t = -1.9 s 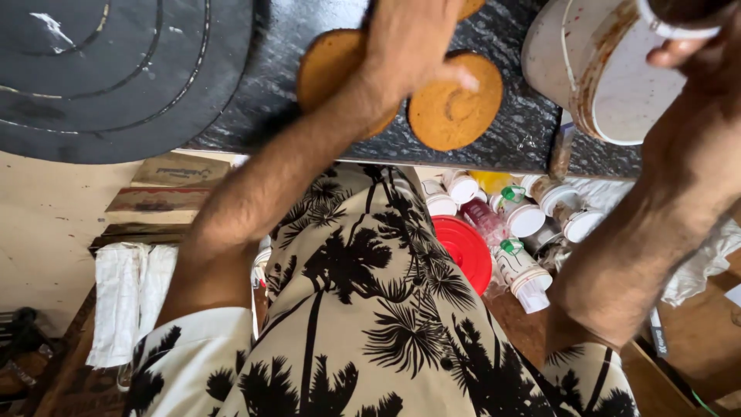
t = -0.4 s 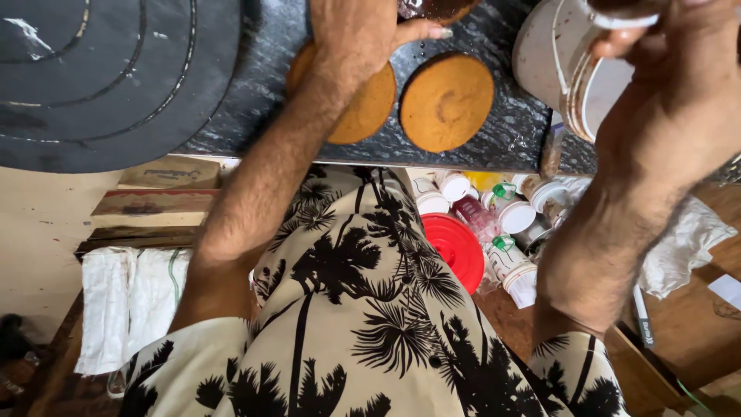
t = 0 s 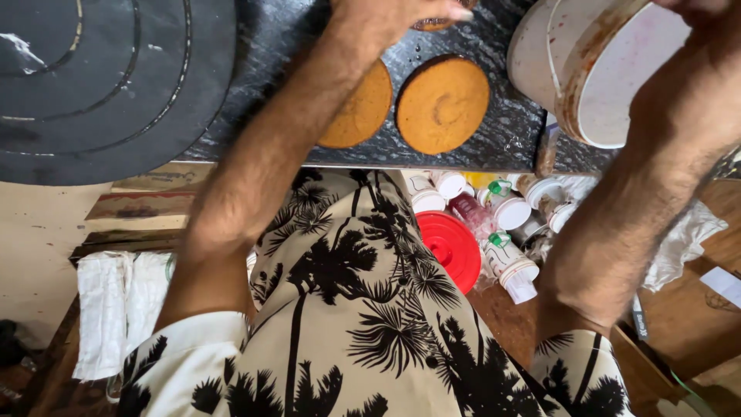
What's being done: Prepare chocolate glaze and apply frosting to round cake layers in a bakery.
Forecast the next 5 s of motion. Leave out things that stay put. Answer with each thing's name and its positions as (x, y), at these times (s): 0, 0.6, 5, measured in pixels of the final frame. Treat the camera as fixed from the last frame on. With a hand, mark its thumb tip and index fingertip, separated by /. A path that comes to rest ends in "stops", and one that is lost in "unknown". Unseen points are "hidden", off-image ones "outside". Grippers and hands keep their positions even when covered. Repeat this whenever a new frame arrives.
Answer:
small clear plastic cup: (639, 3) outside (626, 7)
right hand: outside/(678, 36) (680, 25)/(665, 36) (636, 10)/(650, 10)

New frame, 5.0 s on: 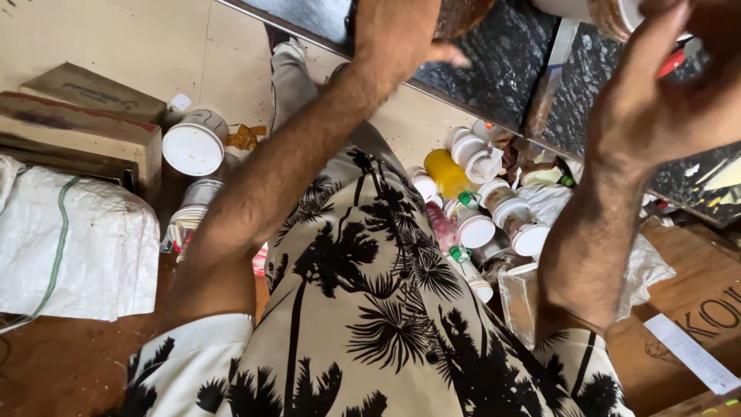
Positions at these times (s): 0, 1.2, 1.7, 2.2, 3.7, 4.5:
small clear plastic cup: (648, 14) hidden hidden outside (499, 43) (509, 37)
stained white plastic bucket: (588, 12) (588, 12) (588, 12) (588, 12) (555, 12) (523, 26)
round cake layer: (459, 14) hidden (469, 15) (484, 21) (455, 77) (455, 77)

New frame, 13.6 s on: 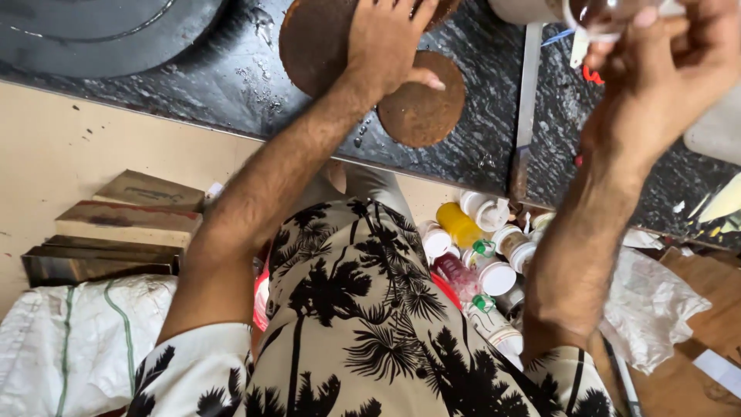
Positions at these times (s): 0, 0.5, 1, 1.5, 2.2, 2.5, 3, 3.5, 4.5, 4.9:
small clear plastic cup: (608, 15) (540, 76) (559, 91) (557, 82) (509, 37) (544, 1) (489, 153) (456, 112) (396, 77) hidden
stained white plastic bucket: (530, 10) (530, 10) (530, 10) (530, 10) (530, 10) (530, 10) outside (523, 49) (387, 159) (488, 226)
left hand: (443, 83)/outside (423, 141)/(404, 41) (432, 184)/(441, 90) (394, 109)/(339, 24) (398, 105)/(334, 17) (403, 114)/(338, 28) outside (432, 47)/(404, 8) (339, 126)/(326, 89) (353, 137)/(394, 145)
right hand: (644, 3)/outside (555, 88)/(581, 81) (571, 112)/(590, 108) (578, 89)/(598, 90) (516, 37)/(519, 48) (554, 26)/(575, 29) (508, 168)/(519, 165) (477, 126)/(488, 118) (425, 78)/(426, 52) (440, 62)/(437, 35)

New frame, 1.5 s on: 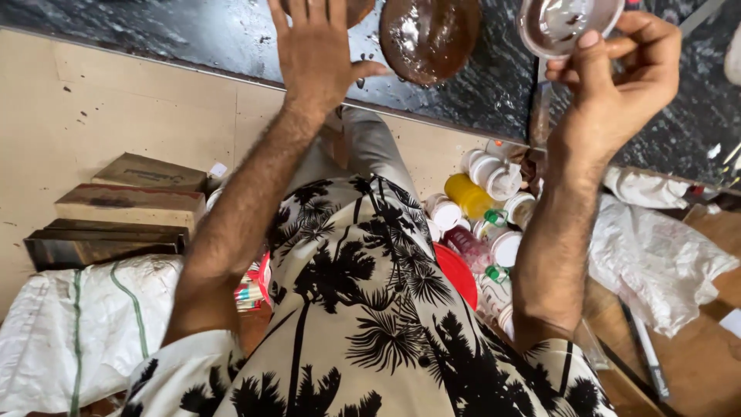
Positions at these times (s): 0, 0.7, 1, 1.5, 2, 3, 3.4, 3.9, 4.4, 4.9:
small clear plastic cup: (567, 22) outside outside (498, 115) (456, 69) (382, 30) hidden hidden hidden hidden
stained white plastic bucket: outside outside outside outside (658, 41) hidden hidden hidden (270, 327) (364, 210)
left hand: (392, 73)/outside (397, 69)/outside (402, 78)/outside outside outside (309, 80)/(270, 23) (316, 85)/(338, 76) (315, 121)/(325, 107) (259, 186)/(313, 138) (330, 181)/(389, 118)
right hand: (592, 28)/(616, 27) outside outside (519, 130)/(531, 126) (480, 83)/(492, 73) (412, 28)/outside (431, 10)/outside outside outside outside

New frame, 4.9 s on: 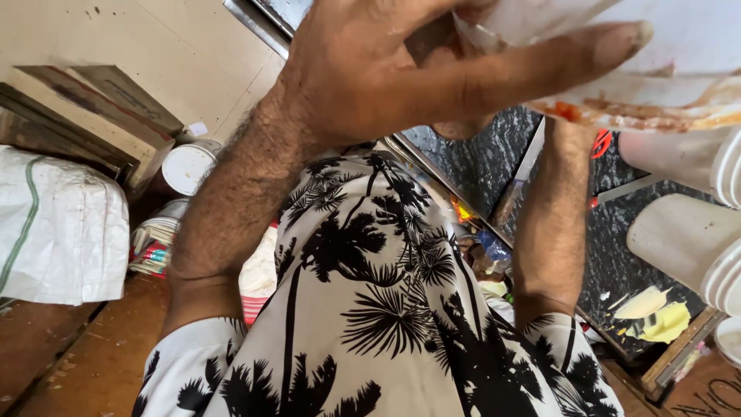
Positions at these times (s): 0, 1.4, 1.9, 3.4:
stained white plastic bucket: (619, 60) (598, 26) (588, 42) (645, 116)
left hand: (535, 68)/(572, 51) (420, 73)/(465, 85) (443, 101)/(472, 109) (445, 70)/(511, 73)
right hand: (538, 55)/(570, 33) (558, 109)/(587, 94) (561, 113)/(591, 97) (573, 72)/(598, 60)

